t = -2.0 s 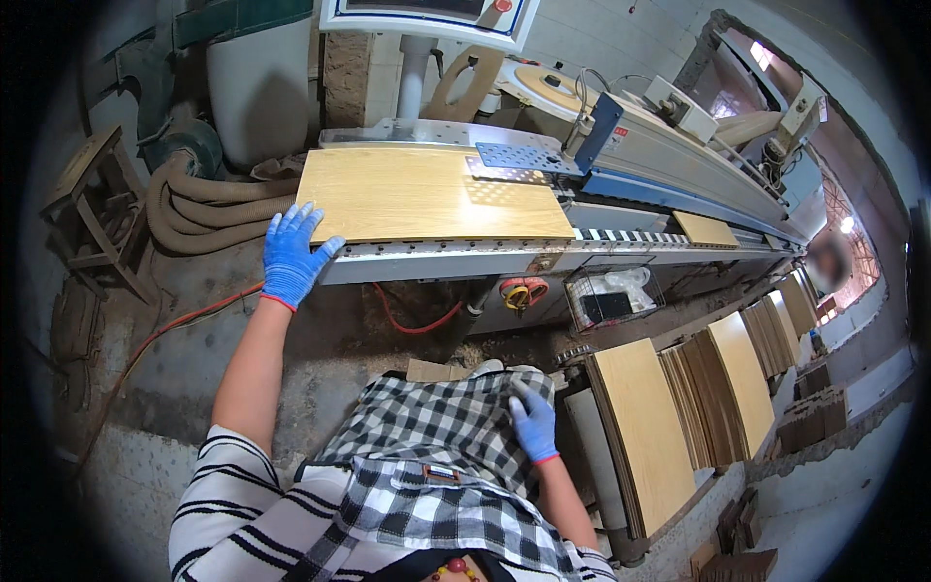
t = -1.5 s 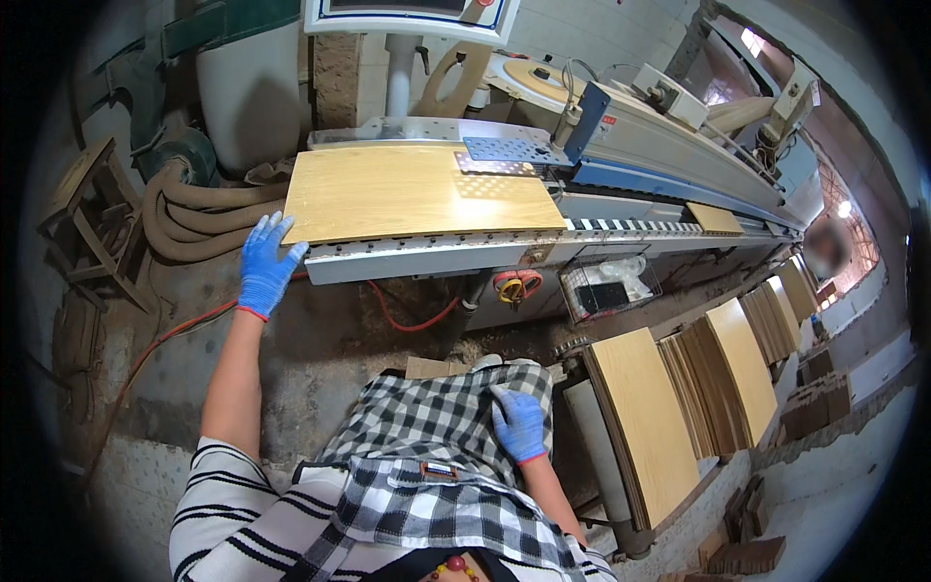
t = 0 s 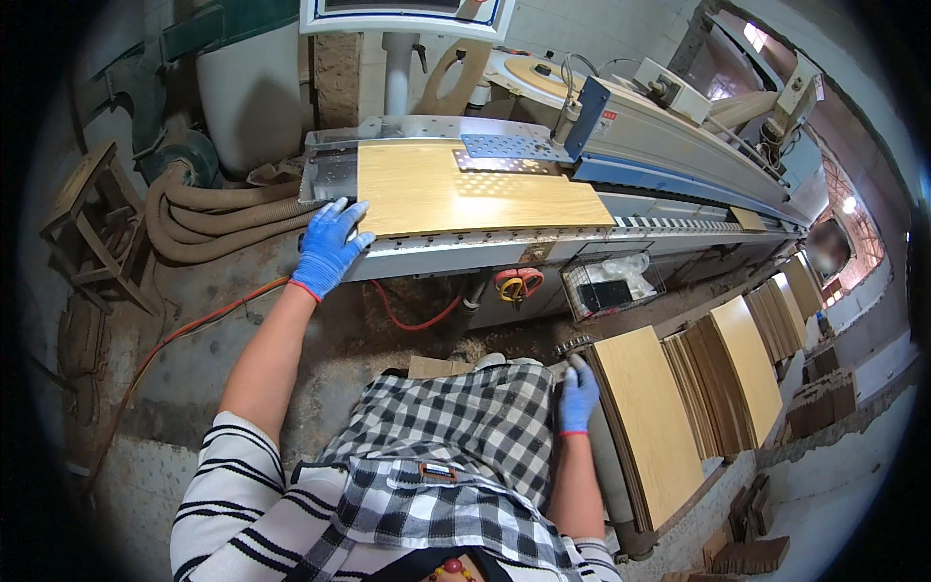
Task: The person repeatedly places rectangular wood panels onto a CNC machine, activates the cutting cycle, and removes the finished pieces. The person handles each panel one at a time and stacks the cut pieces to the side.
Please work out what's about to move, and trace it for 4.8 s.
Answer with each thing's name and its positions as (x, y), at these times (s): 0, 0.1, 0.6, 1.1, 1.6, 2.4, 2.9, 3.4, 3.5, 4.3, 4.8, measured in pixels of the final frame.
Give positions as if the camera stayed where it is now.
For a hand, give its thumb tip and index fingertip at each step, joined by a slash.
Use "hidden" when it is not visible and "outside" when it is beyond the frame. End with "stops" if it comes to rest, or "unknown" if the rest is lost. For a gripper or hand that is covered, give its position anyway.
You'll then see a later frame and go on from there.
long light wood panel: (480, 194) (493, 194) (759, 222) stops
long light wood panel: (652, 420) (652, 420) (652, 425) (649, 427) (640, 433) (443, 251) (399, 190) (415, 193) (415, 194) (422, 194) (483, 192)
left hand: (369, 237)/(360, 207) (375, 237)/(371, 208) (377, 238)/(371, 216) (377, 237)/(371, 217) (377, 243)/(372, 219) (342, 312)/(330, 270) (321, 244)/(307, 213) (300, 247)/(286, 217) (293, 248)/(281, 219) (296, 247)/(286, 217) (371, 239)/(357, 204)
right hand: (567, 372)/(571, 359) (583, 362)/(589, 345) (585, 375)/(585, 355) (643, 467)/(624, 461) (633, 487)/(630, 477) (511, 296)/(501, 292) (510, 369)/(511, 351) (499, 400)/(500, 385) (499, 400)/(500, 384) (498, 400)/(499, 385) (530, 384)/(530, 371)

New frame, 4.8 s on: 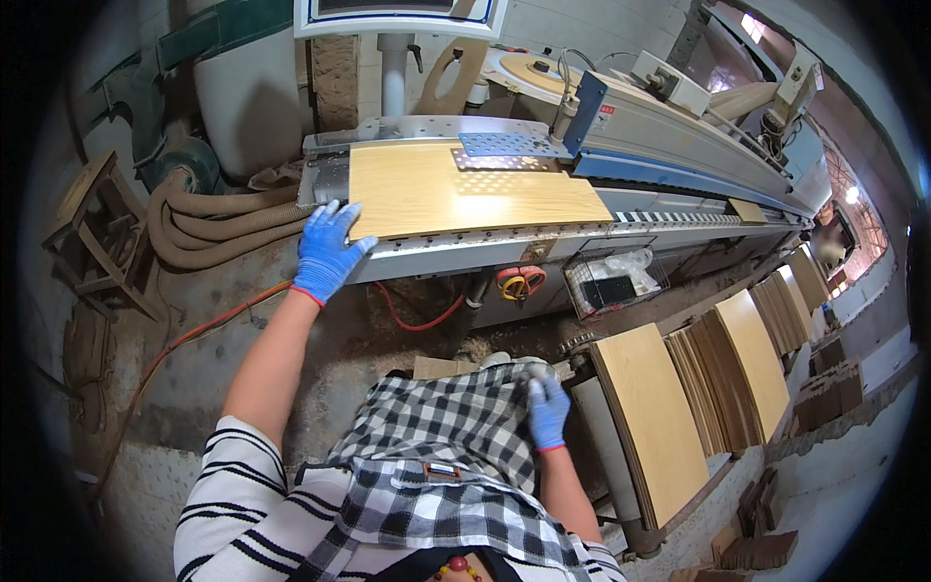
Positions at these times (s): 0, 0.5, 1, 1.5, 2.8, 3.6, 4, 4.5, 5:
long light wood panel: (474, 191) (747, 209) stops
long light wood panel: (655, 419) (655, 420) (648, 425) (639, 430) (394, 194) (404, 193) (404, 191) (411, 191) (477, 191)
left hand: (370, 241)/(355, 207) (378, 237)/(372, 213) (374, 236)/(369, 216) (375, 237)/(368, 218) (328, 255)/(310, 222) (293, 253)/(283, 225) (291, 252)/(283, 225) (296, 249)/(286, 221) (373, 238)/(360, 209)
right hand: (534, 382)/(533, 369) (595, 365)/(594, 341) (606, 438)/(600, 435) (632, 478)/(625, 466) (506, 328)/(496, 309) (498, 402)/(497, 384) (498, 402)/(497, 384) (497, 401)/(497, 385) (570, 379)/(572, 367)

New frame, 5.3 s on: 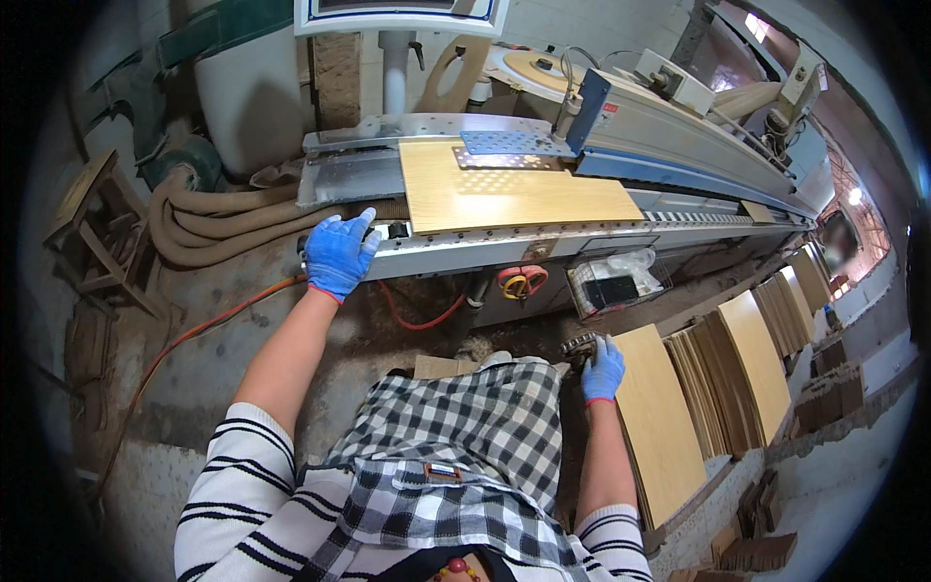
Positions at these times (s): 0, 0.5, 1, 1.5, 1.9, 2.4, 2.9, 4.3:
long light wood panel: (655, 419) (655, 425) (648, 426) (641, 428) (578, 334) (423, 228) (407, 192) (432, 189)
left hand: (377, 234)/(372, 211) (376, 234)/(370, 215) (376, 233)/(369, 216) (375, 236)/(370, 217) (393, 279)/(386, 234) (331, 296)/(315, 259) (326, 247)/(310, 215) (311, 245)/(297, 215)
right hand: (591, 359)/(598, 341) (573, 393)/(580, 372) (639, 465)/(619, 460) (634, 479)/(631, 469) (610, 420)/(607, 406) (492, 283)/(472, 272) (516, 381)/(515, 368) (511, 384)/(509, 372)

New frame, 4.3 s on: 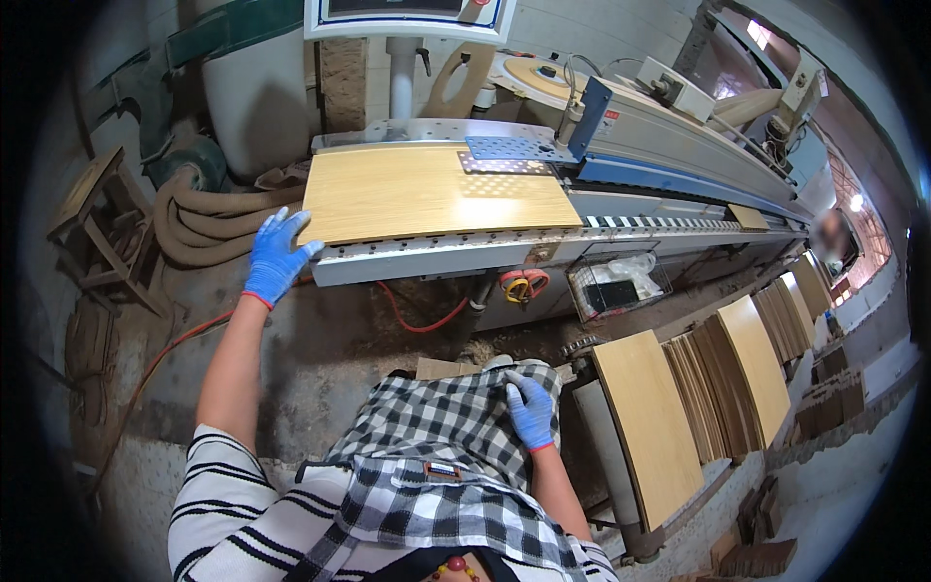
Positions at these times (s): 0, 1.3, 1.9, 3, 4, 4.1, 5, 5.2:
long light wood panel: (436, 192) (731, 206) stops
long light wood panel: (652, 423) (647, 427) (640, 433) (401, 204) (421, 190) (422, 191) (457, 190) (485, 191)
left hand: (317, 245)/(303, 216) (378, 239)/(371, 213) (378, 242)/(372, 216) (326, 271)/(310, 238) (299, 251)/(291, 224) (299, 252)/(291, 224) (343, 243)/(329, 212) (377, 241)/(366, 207)
right hand: (511, 385)/(510, 374) (625, 449)/(605, 445) (632, 477)/(624, 468) (498, 288)/(479, 271) (509, 388)/(508, 376) (508, 388)/(508, 376) (556, 374)/(552, 363) (583, 371)/(587, 360)

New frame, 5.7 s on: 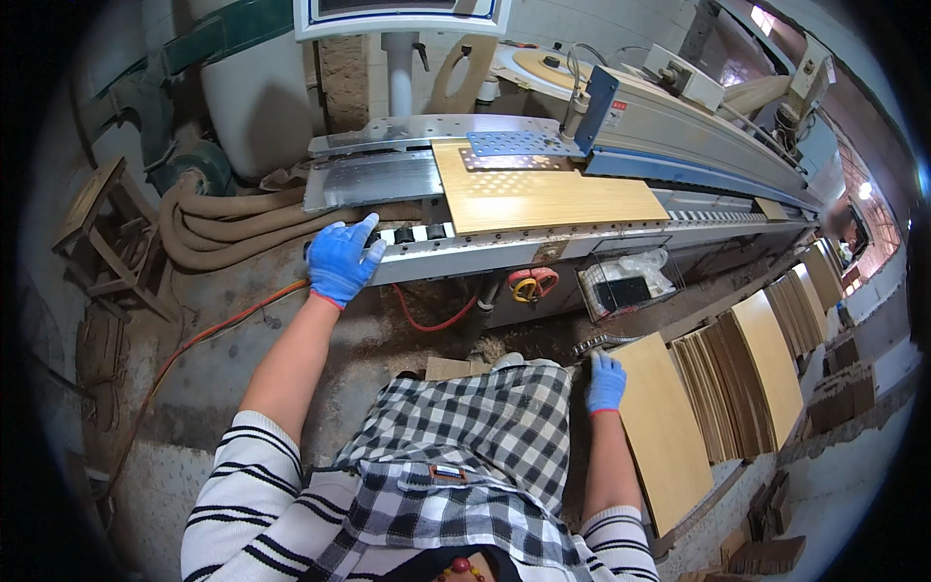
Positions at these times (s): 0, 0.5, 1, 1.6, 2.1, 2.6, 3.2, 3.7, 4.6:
long light wood panel: (660, 426) (655, 435) (653, 431) (498, 287) (409, 218) (472, 204) (457, 188) (451, 187) (465, 193)
left hand: (382, 243)/(375, 216) (380, 244)/(371, 220) (382, 244)/(376, 220) (391, 356)/(381, 293) (327, 279)/(310, 244) (290, 248)/(274, 215) (254, 242)/(248, 218) stops
right hand: (595, 373)/(594, 354) (640, 466)/(623, 462) (650, 484)/(647, 477) (541, 356)/(531, 338) (515, 299)/(498, 277) (569, 418)/(566, 413) (552, 388)/(531, 381) (546, 385)/(526, 384) (551, 386)/(548, 388)

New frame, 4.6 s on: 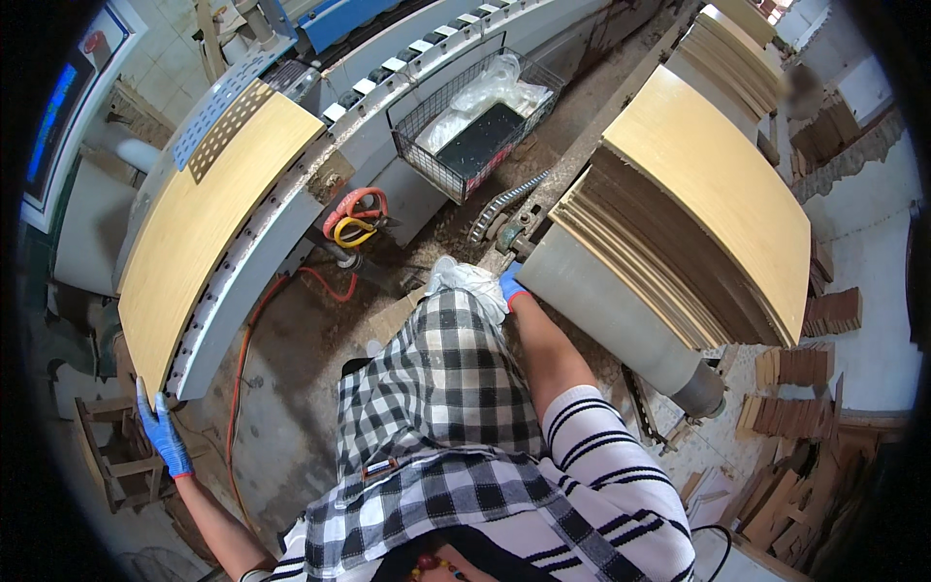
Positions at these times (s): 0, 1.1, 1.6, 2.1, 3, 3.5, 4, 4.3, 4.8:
long light wood panel: (201, 218) (98, 363) hidden hidden hidden hidden hidden hidden hidden
shorter light wood panel: (720, 189) (720, 189) (718, 201) (712, 183) (316, 244) (177, 252) (178, 250) (179, 249) (201, 205)
left hand: (153, 393)/(138, 377) (210, 299)/(174, 278) (211, 299)/(184, 283) (211, 301)/(186, 288) (260, 406)/(206, 362) (197, 336)/(168, 321) (187, 346)/(170, 331) (186, 345)/(169, 330) (203, 306)/(179, 288)
right hand: (501, 266)/(501, 267) (536, 259)/(536, 229) (594, 229)/(588, 196) (739, 274)/(709, 275) (402, 287)/(394, 270) (335, 284)/(328, 261) (426, 349)/(419, 332) stops

